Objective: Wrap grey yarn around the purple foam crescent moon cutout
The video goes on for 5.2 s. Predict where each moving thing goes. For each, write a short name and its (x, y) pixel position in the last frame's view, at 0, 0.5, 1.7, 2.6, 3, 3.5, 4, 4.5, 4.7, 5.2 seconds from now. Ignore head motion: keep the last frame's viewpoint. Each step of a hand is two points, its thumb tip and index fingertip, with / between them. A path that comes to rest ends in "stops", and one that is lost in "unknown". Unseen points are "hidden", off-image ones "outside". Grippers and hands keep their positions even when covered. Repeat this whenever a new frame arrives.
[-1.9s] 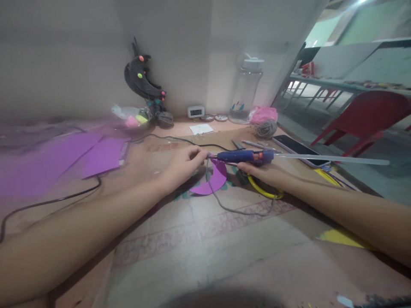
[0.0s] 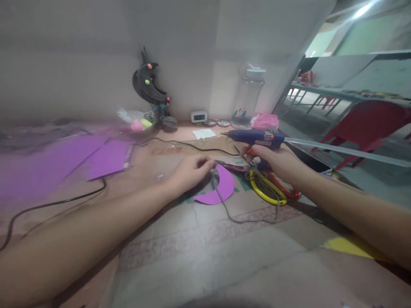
blue hot glue gun: (256, 138) (218, 123) stops
purple foam crescent moon: (223, 187) (224, 189) (217, 167) (221, 184) (222, 186) (224, 195) (224, 194) (225, 202) (225, 203) (227, 206)
grey yarn strand: (225, 206) (224, 207) (209, 175) (219, 167) (220, 165) (222, 171) (223, 167) (224, 169) stops
left hand: (215, 162)/(211, 173) (217, 164)/(212, 176) (201, 146)/(200, 158) (212, 158)/(206, 169) (213, 160)/(207, 171) (218, 167)/(212, 178) (218, 165)/(212, 176) (221, 172)/(216, 183) (221, 174)/(216, 184) (222, 175)/(215, 186)
right hand: (250, 147)/(244, 152) (219, 130)/(220, 125) (228, 184)/(227, 188) (234, 165)/(226, 145) (231, 163)/(230, 162) (232, 169)/(230, 170) (235, 162)/(234, 165) (232, 164)/(233, 166) (230, 165)/(231, 167) (229, 165)/(230, 167)

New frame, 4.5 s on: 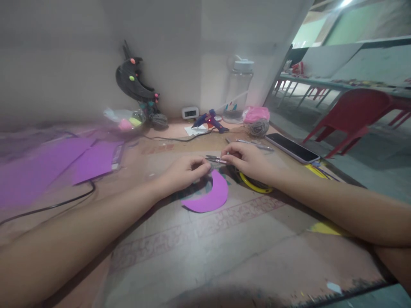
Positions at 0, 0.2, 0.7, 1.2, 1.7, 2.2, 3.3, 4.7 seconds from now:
right hand: (223, 158)/(224, 160) (221, 159)/(222, 161) (220, 159)/(221, 161) (220, 166)/(209, 157) (224, 153)/(215, 153) (232, 146)/(230, 142) (222, 149)/(221, 152) (228, 146)/(224, 144)

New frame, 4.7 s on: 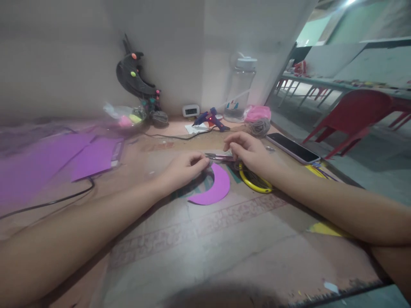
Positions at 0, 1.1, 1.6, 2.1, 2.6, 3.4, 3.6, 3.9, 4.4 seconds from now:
purple foam crescent moon: (220, 187) (222, 188) (224, 193) (228, 196) (232, 187) (232, 184) (233, 184) (231, 181) (218, 181)
grey yarn strand: (214, 160) (216, 162) (216, 165) (218, 168) (217, 163) (215, 162) (213, 162) (212, 157) (211, 157)
left hand: (212, 161)/(207, 172) (212, 162)/(212, 168) (214, 166)/(213, 172) (216, 170)/(214, 177) (214, 165)/(211, 175) (212, 158)/(208, 166) (211, 158)/(206, 168) (209, 152)/(207, 166) (209, 156)/(206, 164)
right hand: (230, 146)/(226, 144) (219, 164)/(216, 163) (219, 161)/(224, 168) (219, 160)/(225, 169) (223, 151)/(221, 155) (219, 164)/(229, 172) (219, 164)/(230, 172) (220, 159)/(229, 168) (220, 164)/(228, 173)

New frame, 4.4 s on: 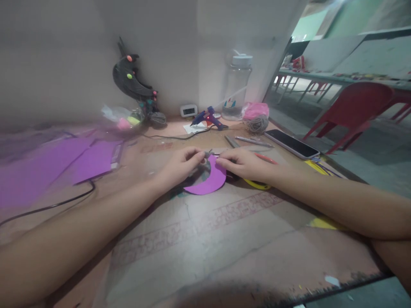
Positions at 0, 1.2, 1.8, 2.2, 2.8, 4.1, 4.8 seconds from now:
purple foam crescent moon: (216, 179) (213, 185) (214, 187) (215, 190) (216, 191) (214, 188) (212, 179)
grey yarn strand: (208, 155) (212, 160) (212, 162) (214, 164) (214, 164) (212, 161) (210, 153)
left hand: (206, 154)/(204, 162) (209, 160)/(206, 168) (210, 162)/(208, 170) (211, 164)/(210, 171) (211, 165)/(210, 173) (210, 161)/(209, 170) (204, 152)/(203, 160)
right hand: (217, 162)/(226, 170) (217, 161)/(213, 158) (217, 161)/(219, 165) (217, 160)/(222, 168) (217, 159)/(225, 169) (217, 162)/(214, 166) (215, 163)/(220, 168)

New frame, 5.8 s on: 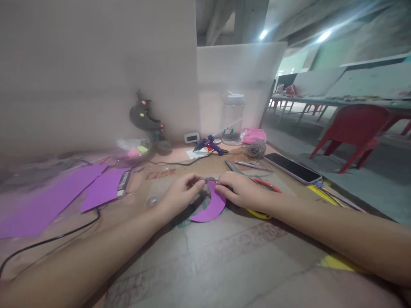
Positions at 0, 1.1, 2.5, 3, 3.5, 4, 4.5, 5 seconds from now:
purple foam crescent moon: (216, 206) (216, 207) (215, 200) (215, 202) (216, 207) (216, 210) (213, 214) (214, 216)
grey yarn strand: (209, 180) (209, 181) (206, 175) (208, 177) (208, 180) (207, 184) (208, 187) (210, 189)
pink-handled thread snips: (210, 184) (210, 184) (210, 184) (210, 184) (210, 184) (214, 178) (219, 171) (224, 153)
left hand: (206, 182)/(206, 185) (207, 183)/(206, 188) (198, 170)/(195, 180) (203, 178)/(202, 186) (202, 179)/(201, 188) (203, 179)/(201, 191) (205, 181)/(203, 193) (205, 183)/(205, 194)
right hand: (215, 187)/(221, 195) (216, 189)/(221, 197) (217, 182)/(226, 190) (217, 184)/(225, 192) (221, 177)/(217, 178) (227, 178)/(216, 174) (224, 161)/(226, 168) (240, 136)/(237, 144)

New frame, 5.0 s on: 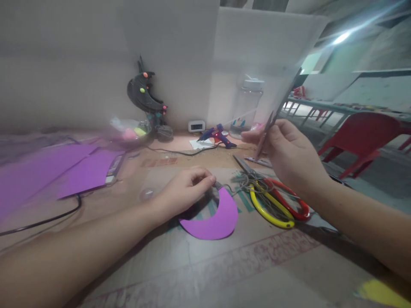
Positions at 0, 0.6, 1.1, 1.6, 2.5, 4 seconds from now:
purple foam crescent moon: (224, 220) (224, 219) (223, 222) (223, 224) (222, 225) (222, 230)
grey yarn strand: (220, 186) (220, 186) (221, 188) (221, 189) (223, 191) (223, 194)
pink-handled thread snips: (265, 137) (240, 164) (239, 184) (234, 184) (232, 189) (231, 195)
left hand: (215, 177)/(213, 191) (216, 178)/(211, 192) (218, 182)/(211, 193) (218, 183)/(211, 195) (218, 184)/(212, 195) (218, 187)/(212, 197)
right hand: (270, 122)/(263, 133) (240, 171)/(228, 157) (240, 190)/(230, 175) (234, 189)/(227, 181) (234, 194)/(227, 184) (231, 200)/(227, 190)

